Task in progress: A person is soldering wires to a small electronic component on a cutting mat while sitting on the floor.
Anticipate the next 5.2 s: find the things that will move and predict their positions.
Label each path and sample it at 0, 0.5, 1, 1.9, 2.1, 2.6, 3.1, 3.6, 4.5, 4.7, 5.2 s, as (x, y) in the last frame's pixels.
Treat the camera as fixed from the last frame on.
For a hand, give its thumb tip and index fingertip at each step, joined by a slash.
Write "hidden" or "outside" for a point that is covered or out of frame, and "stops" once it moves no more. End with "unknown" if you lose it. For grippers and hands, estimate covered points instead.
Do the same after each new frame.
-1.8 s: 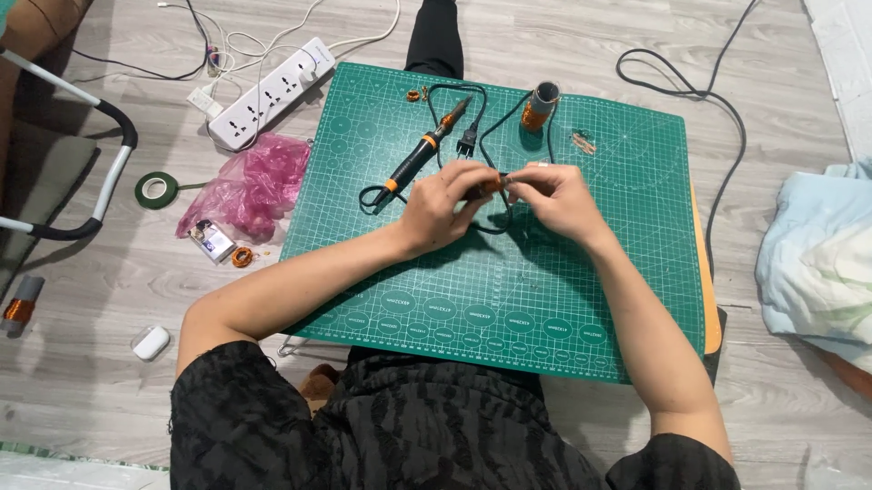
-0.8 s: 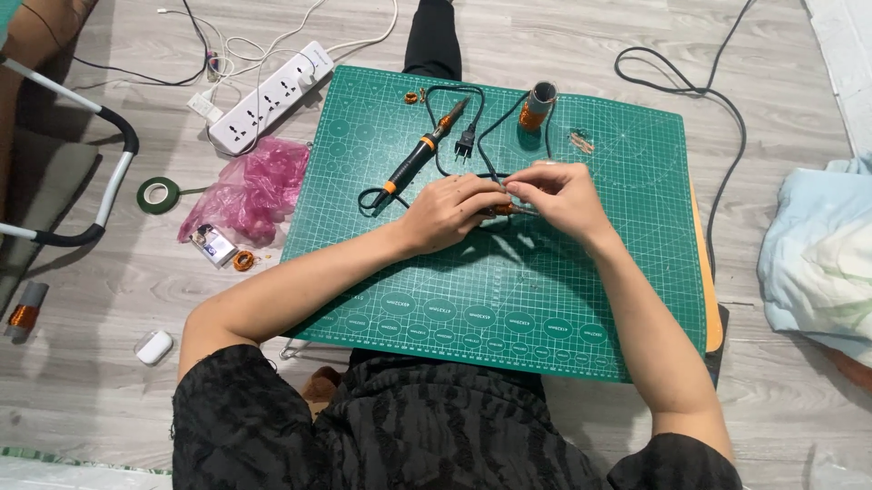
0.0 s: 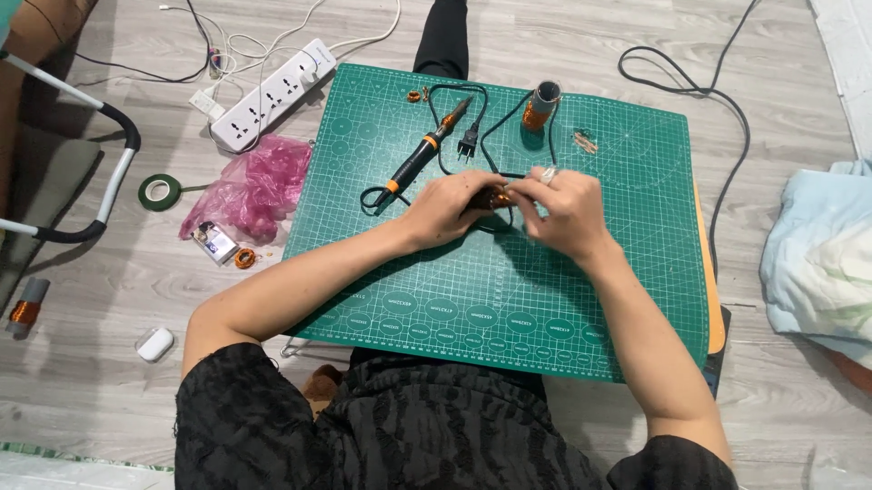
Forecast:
brown-handled screwdriver wrapped with copper wire: (493, 199) (496, 197) (480, 166) (481, 170) (489, 193) (501, 209) (480, 167) (487, 177) (490, 187) (475, 160) (489, 191)
left hand: (489, 210)/(505, 179) (496, 210)/(510, 186) (478, 185)/(489, 159) (478, 185)/(491, 158) (482, 200)/(499, 178) (497, 220)/(517, 191) (486, 181)/(496, 148) (483, 189)/(498, 163) (493, 199)/(503, 171) (484, 171)/(486, 142) (484, 200)/(500, 177)
right hand: (515, 187)/(513, 192) (519, 184)/(513, 192) (499, 198)/(502, 202) (501, 194)/(505, 200) (502, 198)/(508, 200) (511, 188)/(517, 187) (513, 190)/(509, 176) (494, 206)/(494, 207) (503, 171)/(505, 200) (493, 186)/(496, 194) (493, 198)/(496, 198)

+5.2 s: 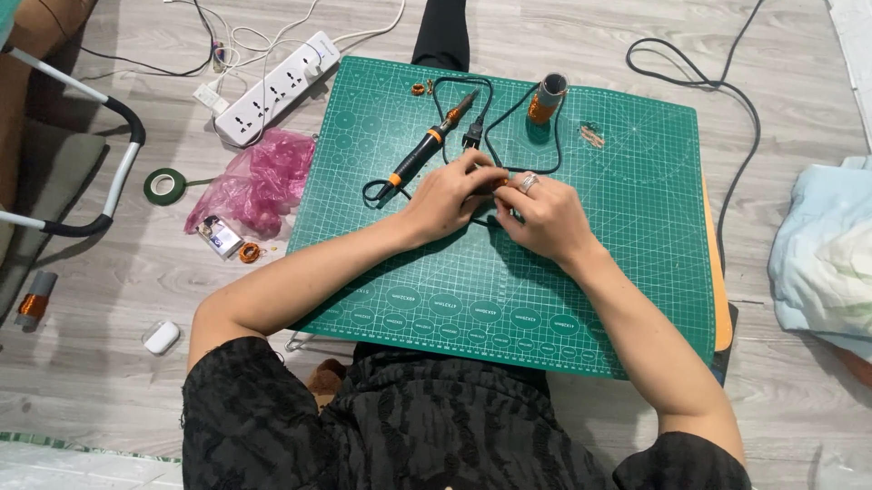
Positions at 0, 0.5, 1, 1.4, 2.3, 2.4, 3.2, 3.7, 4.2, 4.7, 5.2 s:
brown-handled screwdriver wrapped with copper wire: (492, 186) (510, 215) (480, 153) (489, 190) (514, 224) (511, 219) (490, 177) (486, 166) (476, 154) (469, 151) (467, 149)
small copper wire coil: (522, 195) (524, 196) (527, 197) hidden hidden hidden hidden (527, 194) (526, 200) (524, 206) (523, 213)
left hand: (487, 195)/(503, 172) (501, 215)/(523, 199) (485, 165)/(492, 136) (491, 201)/(506, 169) (508, 226)/(525, 215) (504, 222)/(524, 206) (493, 187)/(505, 156) (489, 176)/(500, 145) (480, 164)/(488, 134) (477, 161)/(481, 128) (474, 157)/(478, 124)
right hand: (496, 193)/(499, 194) (517, 176)/(514, 176) (501, 179)/(500, 177) (502, 189)/(499, 186) (513, 174)/(528, 202) (509, 178)/(527, 200) (513, 185)/(501, 176) (508, 179)/(504, 178) (523, 185)/(516, 190) (502, 193)/(528, 217) (507, 204)/(488, 198)

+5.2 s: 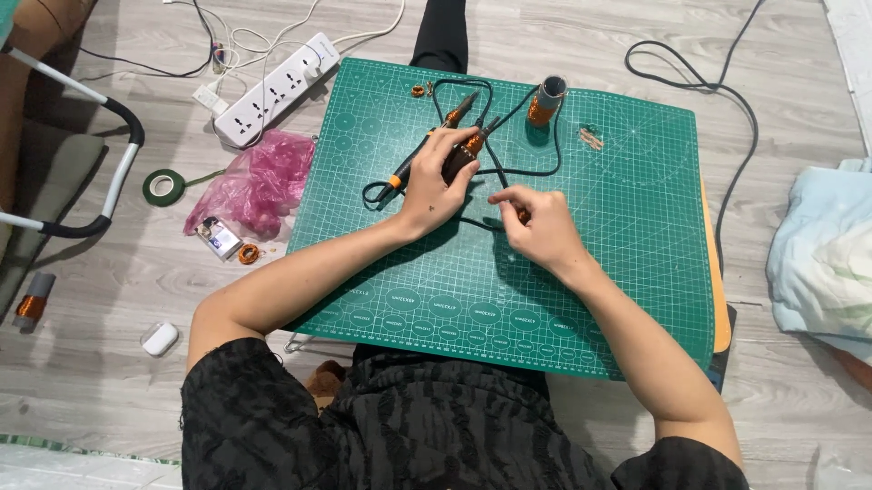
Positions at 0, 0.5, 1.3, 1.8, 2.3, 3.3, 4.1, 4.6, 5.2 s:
brown-handled screwdriver wrapped with copper wire: (467, 150) (498, 209) (506, 202) (488, 172) (507, 212) (494, 180) (491, 178) (491, 192) (488, 203)
small copper wire coil: (523, 214) hidden hidden (515, 205) hidden hidden hidden (521, 203) (515, 191)
left hand: (474, 158)/(478, 125) (496, 218)/(515, 171) (503, 206)/(519, 191) (487, 186)/(497, 162) (503, 222)/(515, 190) (497, 189)/(507, 163) (489, 189)/(503, 162) (492, 199)/(508, 176) (495, 215)/(509, 161)
right hand: (507, 205)/(488, 199) (510, 189)/(509, 194) (523, 181)/(521, 176) (501, 198)/(507, 203) (520, 186)/(523, 190) (529, 189)/(511, 174) (501, 192)/(495, 193) (507, 195)/(501, 192) (506, 204)/(506, 155)

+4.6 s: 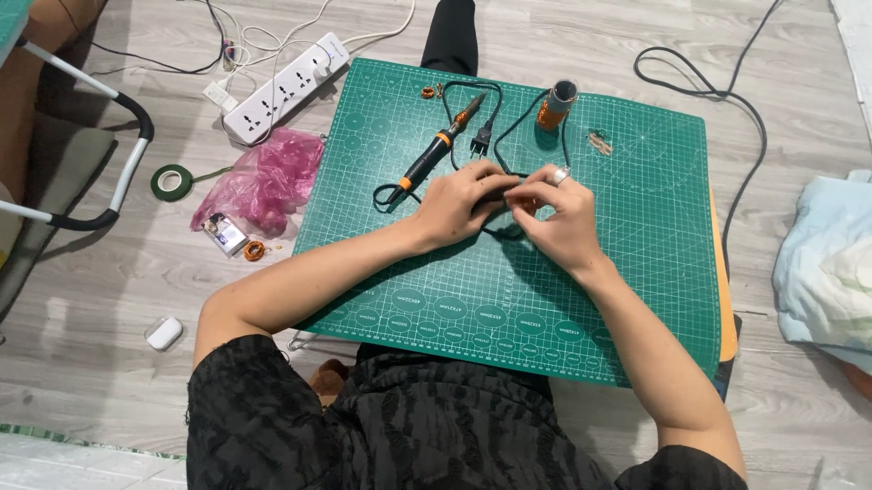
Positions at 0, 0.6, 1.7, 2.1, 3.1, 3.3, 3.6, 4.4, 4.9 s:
brown-handled screwdriver wrapped with copper wire: (497, 195) (494, 205) (511, 203) (476, 155) (510, 217) (514, 220) (504, 190) (488, 165) (508, 211)
small copper wire coil: (527, 206) (521, 193) hidden hidden (537, 168) (526, 175) hidden hidden hidden
left hand: (498, 202)/(514, 179) (500, 217)/(516, 164) (509, 212)/(520, 192) (486, 163)/(484, 141) (508, 231)/(520, 169) (507, 231)/(525, 182) (507, 204)/(517, 167) (493, 173)/(495, 150) (502, 223)/(519, 160)
right hand: (513, 198)/(507, 194) (512, 207)/(513, 158) (527, 175)/(531, 162) (507, 203)/(502, 190) (527, 174)/(531, 161) (522, 182)/(523, 165) (527, 175)/(520, 168) (504, 201)/(497, 190) (523, 179)/(520, 166)

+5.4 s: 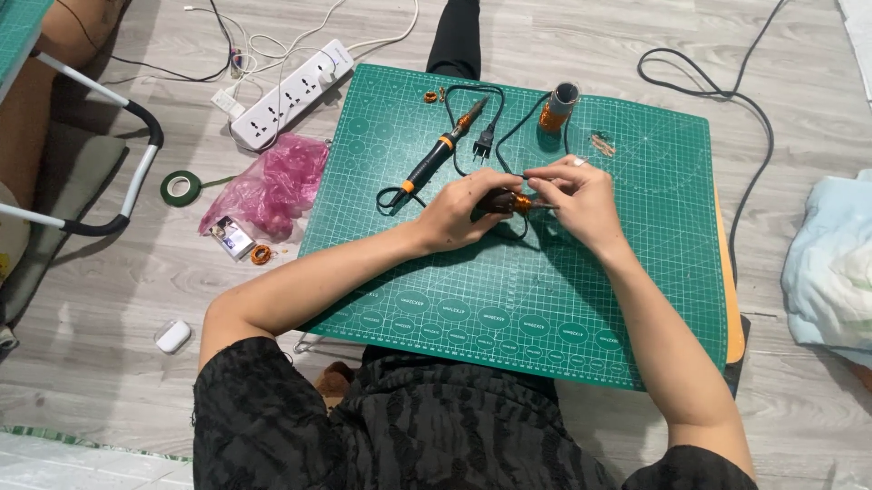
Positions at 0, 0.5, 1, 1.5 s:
brown-handled screwdriver wrapped with copper wire: (512, 203) (514, 201) (503, 179) (489, 169)
left hand: (511, 212)/(523, 180) (510, 208)/(523, 188) (503, 189)/(514, 167) (483, 187)/(496, 150)
right hand: (528, 185)/(525, 172) (532, 175)/(530, 162) (520, 184)/(517, 172) (506, 224)/(506, 213)

